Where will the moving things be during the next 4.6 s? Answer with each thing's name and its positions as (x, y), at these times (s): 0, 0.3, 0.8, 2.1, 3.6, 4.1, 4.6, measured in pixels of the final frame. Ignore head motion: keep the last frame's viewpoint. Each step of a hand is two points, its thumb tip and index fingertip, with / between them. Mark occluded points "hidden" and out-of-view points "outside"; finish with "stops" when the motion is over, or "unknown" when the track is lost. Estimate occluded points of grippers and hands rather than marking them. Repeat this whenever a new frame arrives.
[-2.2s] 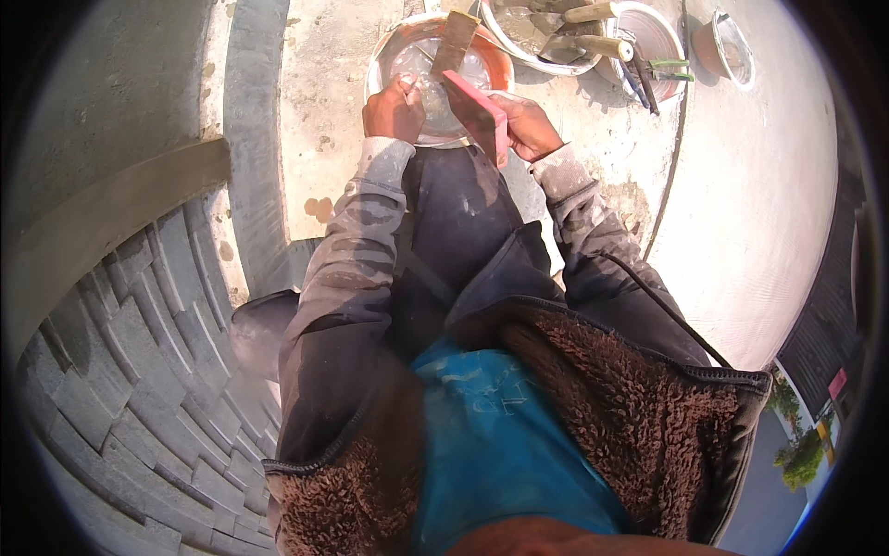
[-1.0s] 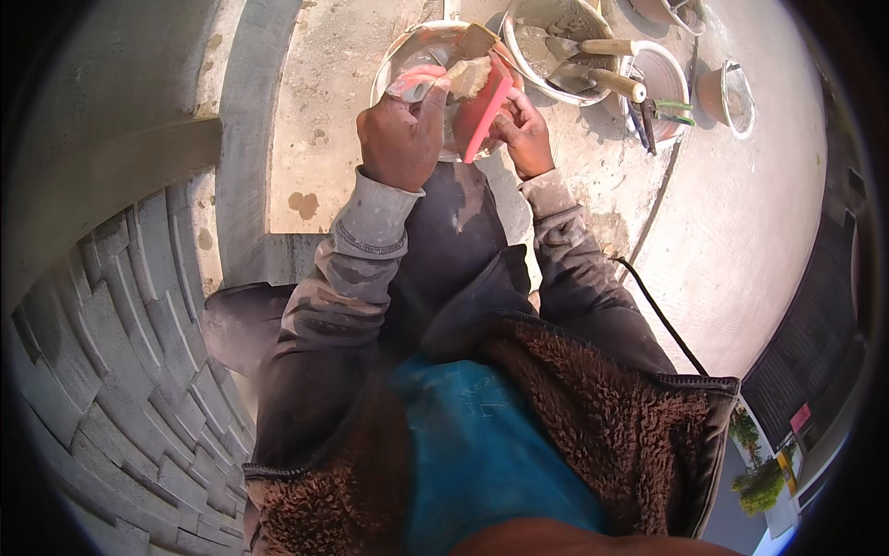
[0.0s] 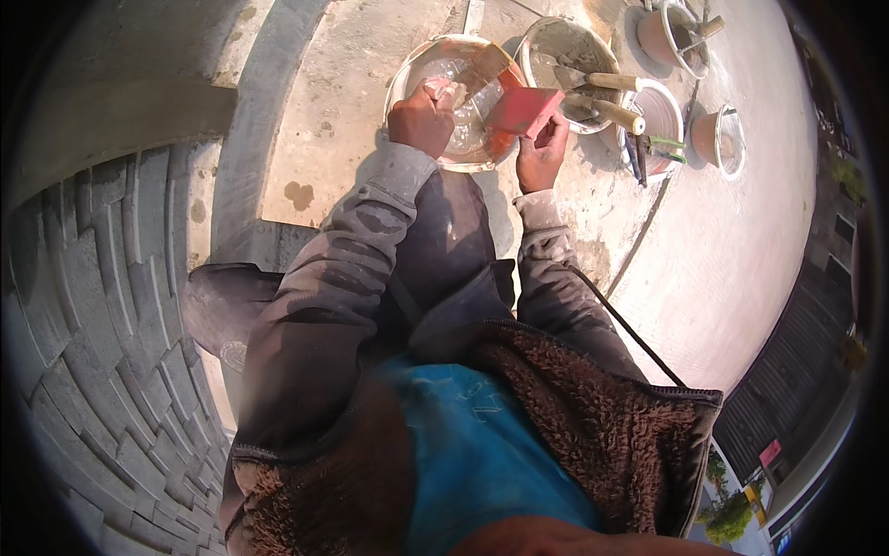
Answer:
red plastering float: (525, 111) (521, 101) (592, 102) (47, 153) hidden (112, 115) hidden
small paintbrush: (449, 95) (453, 97) (490, 113) (250, 205) (252, 205) (262, 199) (255, 202)
left hand: (449, 94)/(441, 88) (457, 103)/(454, 96) (511, 132)/(507, 114) (237, 205)/(241, 196) (231, 201)/(237, 191) (242, 197)/(244, 188) (234, 200)/(238, 190)
right hand: (519, 123)/(542, 107) (523, 114)/(547, 99) (608, 124)/(628, 99) unknown

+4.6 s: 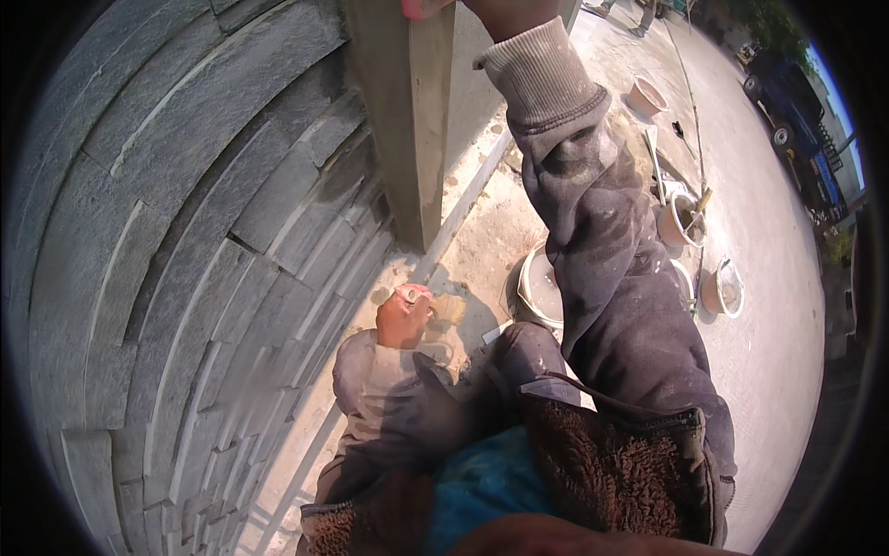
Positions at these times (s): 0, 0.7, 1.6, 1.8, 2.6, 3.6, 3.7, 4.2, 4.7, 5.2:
red plastering float: (422, 7) (499, 81) (526, 162) (522, 9) outside outside outside outside outside outside
right hand: outside (509, 3)/outside (549, 154)/(550, 106) (542, 40)/(533, 5) (519, 6)/outside outside outside outside unknown

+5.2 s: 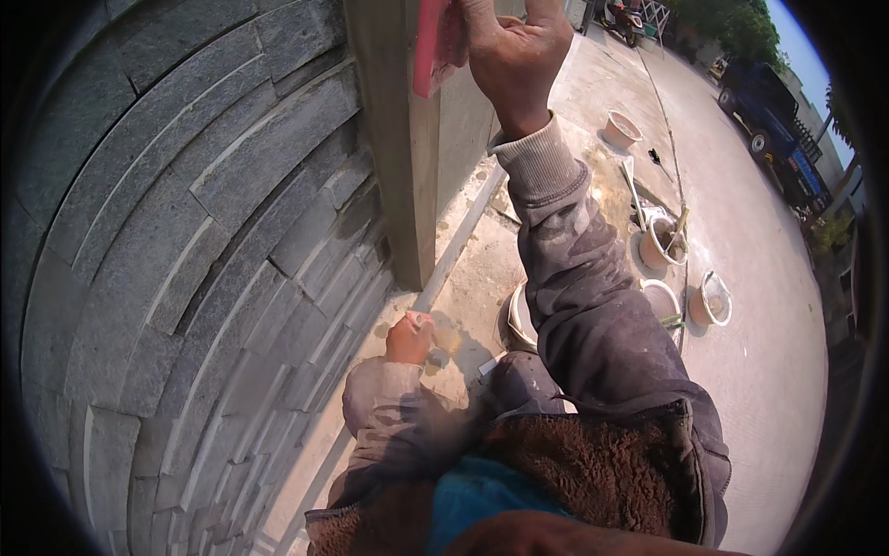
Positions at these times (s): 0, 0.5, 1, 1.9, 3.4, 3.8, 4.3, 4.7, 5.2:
red plastering float: (438, 35) (441, 186) (437, 236) (464, 214) (451, 69) (482, 62) outside outside hidden
small paintbrush: (436, 329) (439, 333) (441, 332) (440, 337) (439, 339) (438, 333) (438, 331) (441, 336) (464, 345)
left hand: (424, 324)/(422, 324) (429, 325)/(426, 326) (433, 322)/(431, 324) (429, 323)/(427, 324) (428, 323)/(425, 326) (430, 320)/(429, 322) (428, 318)/(425, 322) (437, 321)/(428, 323) (451, 338)/(447, 335)
right hand: outside (444, 182)/(452, 161) (442, 226)/(444, 208) (474, 207)/(464, 185) (468, 58)/(445, 31) (495, 64)/(479, 40) outside unknown

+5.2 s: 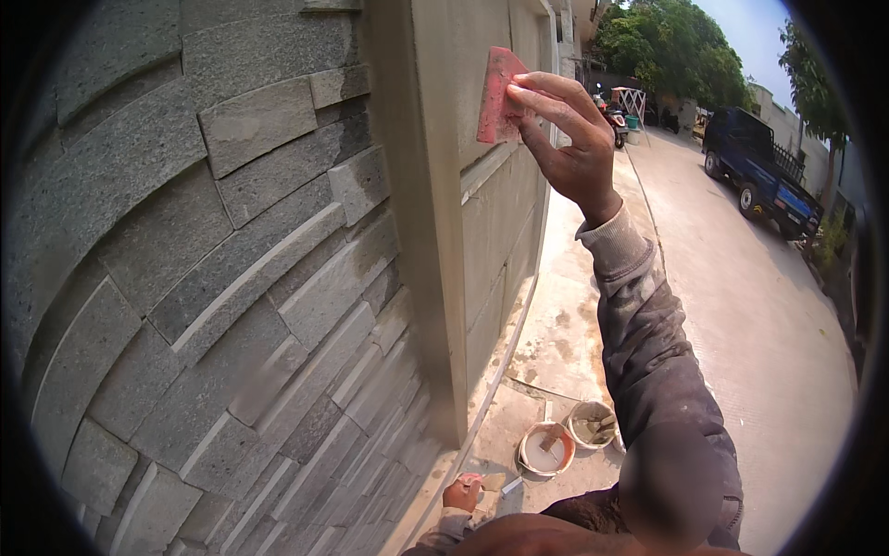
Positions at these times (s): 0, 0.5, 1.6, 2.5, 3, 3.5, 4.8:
red plastering float: (503, 96) outside outside (461, 318) (435, 211) hidden outside
small paintbrush: (485, 482) (441, 489) (436, 471) (423, 469) (398, 506) (418, 488) (423, 453)
left hand: (478, 480)/(476, 478) (430, 481)/(432, 477) (418, 476)/(420, 474) (404, 466)/(406, 468) (383, 493)/(370, 480) (402, 475)/(400, 469) (428, 462)/(427, 460)
right hand: (526, 116)/(510, 91) outside outside (464, 316)/(463, 298) (433, 205)/(435, 181) unknown

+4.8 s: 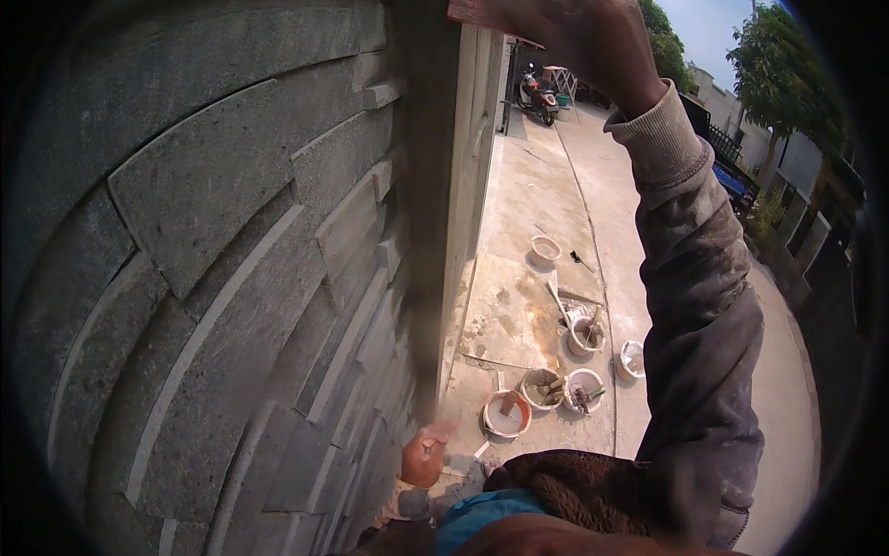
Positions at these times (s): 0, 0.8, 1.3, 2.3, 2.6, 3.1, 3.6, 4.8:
red plastering float: (468, 11) (489, 207) (492, 277) (580, 395) (557, 408) (560, 65) (425, 76) (591, 437)
small paintbrush: (442, 431) (432, 455) (439, 438) (532, 406) (532, 399) (473, 429) hidden (459, 436)
left hand: (447, 437)/(446, 436) (438, 444)/(439, 446) (434, 445)/(432, 446) (571, 428)/(567, 438) (556, 433)/(555, 444) (469, 441)/(467, 450) (448, 449)/(446, 455) (463, 447)/(464, 453)
right hand: outside (495, 64)/(498, 50) (472, 305)/(465, 294) (578, 376)/(561, 377) (558, 393)/(545, 389) (583, 96)/(577, 53) (475, 70)/(448, 40) (596, 422)/(600, 420)

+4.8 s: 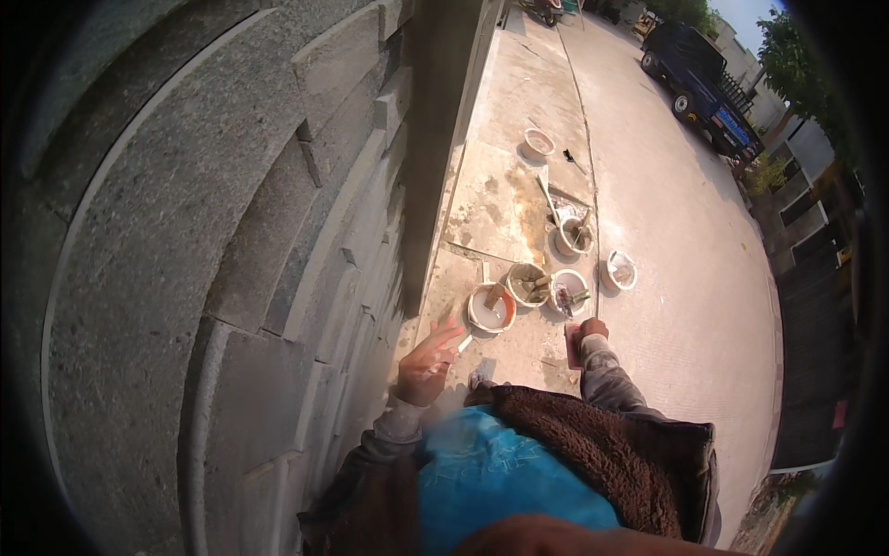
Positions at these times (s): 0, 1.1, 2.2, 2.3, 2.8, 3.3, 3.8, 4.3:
red plastering float: (574, 345) hidden (486, 295) (494, 269) outside (463, 103) (474, 185) (480, 241)
small paintbrush: (444, 342) hidden (439, 294) (469, 296) (441, 336) (436, 332) (439, 359) (413, 355)
left hand: (449, 355)/(450, 362) (445, 363)/(449, 365) (445, 361)/(441, 371) (470, 365)/(470, 371) (450, 358)/(447, 362) (442, 360)/(435, 362) (434, 357)/(430, 358) (408, 337)/(401, 334)
right hand: (579, 329)/(583, 327) outside (492, 281)/(489, 259) (507, 251)/(502, 229) unknown

